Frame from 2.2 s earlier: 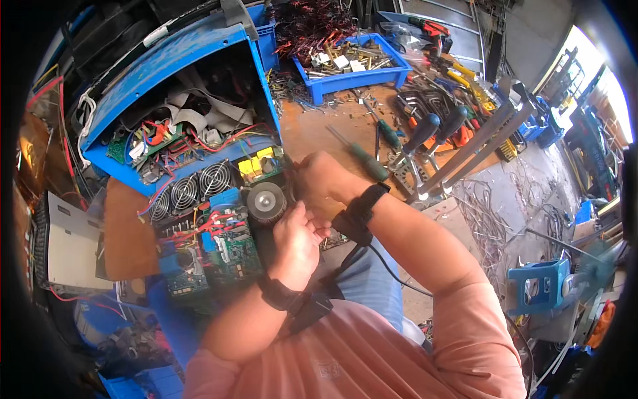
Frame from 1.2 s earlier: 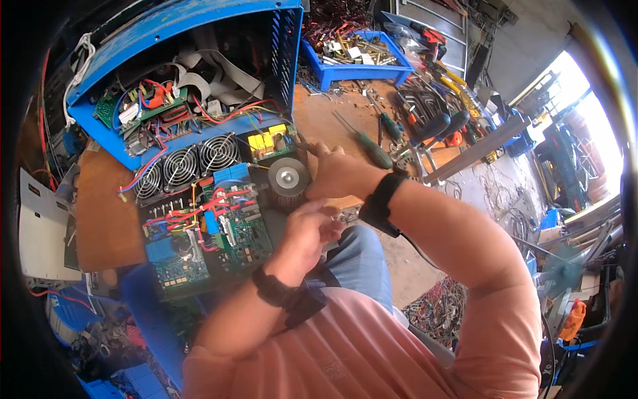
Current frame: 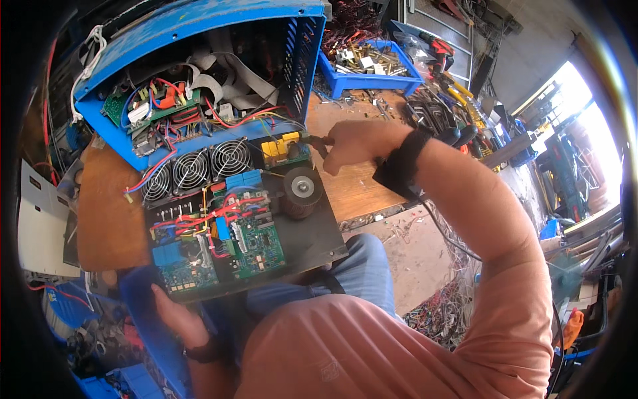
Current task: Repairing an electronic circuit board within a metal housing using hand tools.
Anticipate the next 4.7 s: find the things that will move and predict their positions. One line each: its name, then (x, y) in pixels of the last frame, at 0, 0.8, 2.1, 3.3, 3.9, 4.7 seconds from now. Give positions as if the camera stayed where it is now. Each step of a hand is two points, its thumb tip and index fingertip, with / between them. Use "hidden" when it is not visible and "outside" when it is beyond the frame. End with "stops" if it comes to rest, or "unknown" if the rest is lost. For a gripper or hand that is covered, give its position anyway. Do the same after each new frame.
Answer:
red-handled needle-nose pliers: (321, 144) (302, 120) (333, 154) (354, 160) stops
left hand: (151, 287)/(163, 279) (153, 286)/(163, 276) (150, 291)/(166, 282) (162, 288)/(174, 277) (158, 292)/(165, 279) (173, 309)/(182, 297)
right hand: (332, 173)/(340, 161) (307, 135)/(314, 126) (369, 149)/(340, 142) (339, 229)/(331, 231) (323, 247)/(315, 247) (333, 240)/(323, 239)

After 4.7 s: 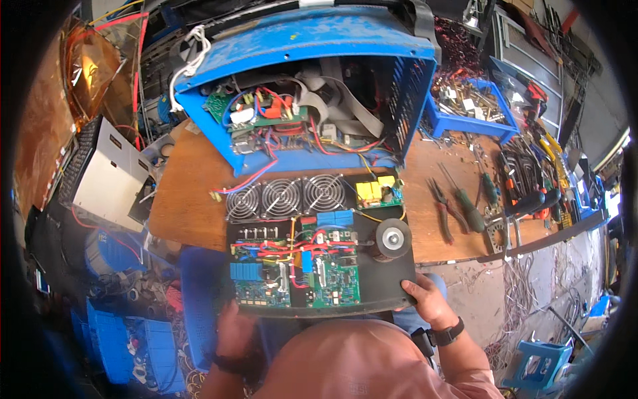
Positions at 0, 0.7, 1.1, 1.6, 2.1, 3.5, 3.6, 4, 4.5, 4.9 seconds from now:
black metal panel with circuit boards and fans: (319, 242) (318, 245) (324, 247) (318, 247) (314, 243) (318, 235) (316, 238) (317, 236) (333, 221) (330, 242)
left hand: (230, 300)/(243, 292) (227, 296)/(240, 285) (216, 293)/(232, 281) (219, 293)/(240, 283) (222, 292)/(242, 282) (216, 285)/(237, 281) (215, 284)/(234, 279) (200, 234)/(189, 225) (235, 108)/(207, 97) (222, 87)/(215, 88)
right hand: (404, 282)/(395, 277) (408, 279)/(398, 274) (407, 284)/(395, 279) (411, 282)/(397, 280) (414, 275)/(396, 280) (398, 289)/(391, 281) (402, 293)/(398, 282) (418, 281)/(417, 269) (416, 282)/(417, 271) (416, 284)/(409, 295)

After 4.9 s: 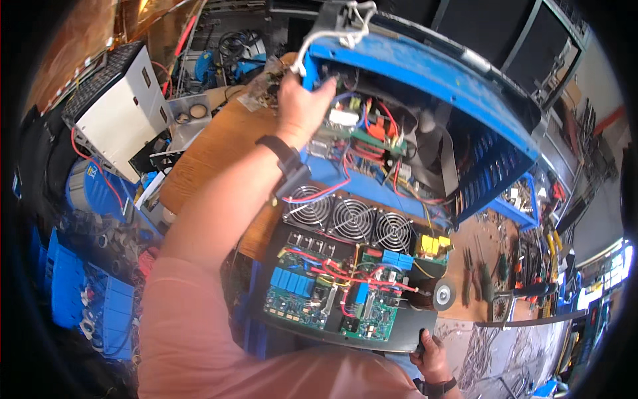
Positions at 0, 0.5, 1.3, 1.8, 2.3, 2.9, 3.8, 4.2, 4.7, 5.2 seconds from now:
blue metal housing: (409, 125) (413, 128) (407, 139) stops
left hand: (333, 80)/(319, 76) (329, 68)/(312, 65) (268, 91)/(268, 81) (199, 254)/(210, 252) (222, 260)/(242, 259) (225, 263)/(245, 262) (218, 263)/(239, 260) (221, 263)/(239, 260) (227, 267)/(248, 266) (227, 268)/(245, 265)
right hand: (427, 330)/(415, 338) (424, 328)/(411, 341) (419, 327)/(404, 338) (420, 330)/(406, 336) (427, 340)/(418, 337) (428, 339)/(421, 337) (432, 337)/(436, 329) (430, 338)/(434, 330) stops

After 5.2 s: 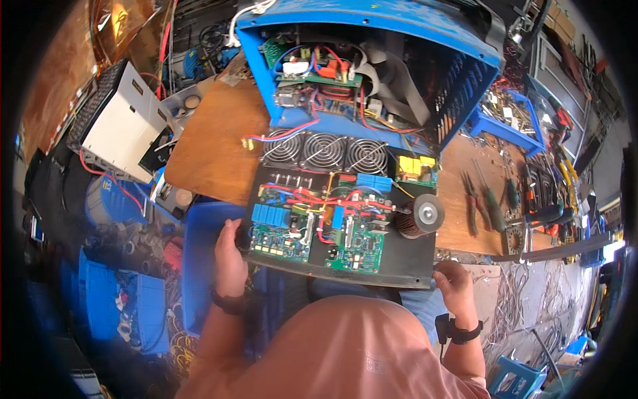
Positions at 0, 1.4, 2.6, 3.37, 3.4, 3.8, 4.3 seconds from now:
left hand: (225, 223)/(243, 220) (265, 150)/(259, 138) (228, 144)/(224, 128) (215, 161)/(203, 153) (217, 161)/(205, 152) (217, 163)/(208, 154) (212, 161)/(203, 154)
right hand: (435, 276)/(438, 270) (446, 280)/(450, 273) (454, 284)/(459, 274) (478, 248)/(485, 232) (477, 247)/(485, 232) (476, 236)/(484, 220) (490, 225)/(496, 218)

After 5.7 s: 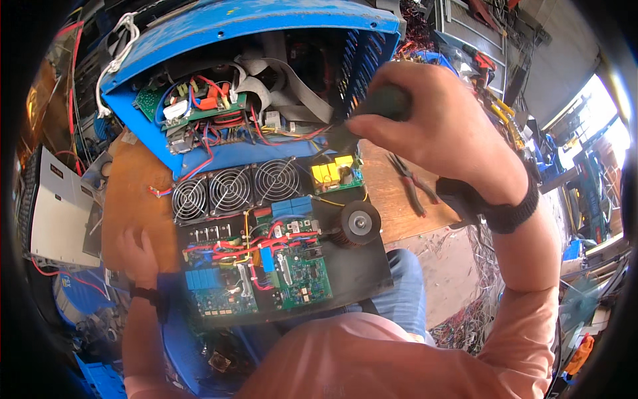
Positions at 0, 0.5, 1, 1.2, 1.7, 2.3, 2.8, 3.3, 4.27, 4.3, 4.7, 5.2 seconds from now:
large green-handled screwdriver: (364, 120) (340, 148) (335, 147) (335, 146) (320, 156) (307, 147) (290, 147) (291, 136) hidden hidden hidden (344, 126)
right hand: (370, 125)/(382, 102) (342, 153)/(349, 127) (337, 149)/(344, 126) (336, 150)/(343, 126) (334, 162)/(318, 131) (296, 162)/(320, 132) (290, 162)/(290, 134) (291, 151)/(299, 133) (306, 164)/(303, 157) (307, 166)/(303, 158) (320, 180)/(310, 166) (344, 139)/(340, 109)

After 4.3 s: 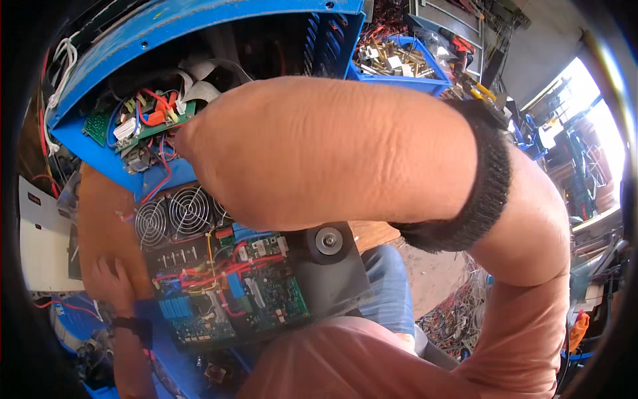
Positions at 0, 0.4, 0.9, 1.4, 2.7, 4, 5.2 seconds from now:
red-handled needle-nose pliers: (379, 208) (379, 208) (379, 208) (379, 208) (384, 169) (366, 185) (330, 189)
large green-handled screwdriver: hidden hidden (304, 138) (297, 160) (402, 171) stops
right hand: (258, 189)/(254, 179) (274, 205)/(262, 188) (298, 155)/(290, 117) (291, 174)/(276, 139) (389, 202)/(401, 183) (385, 202)/(383, 186) (371, 203)/(369, 178)

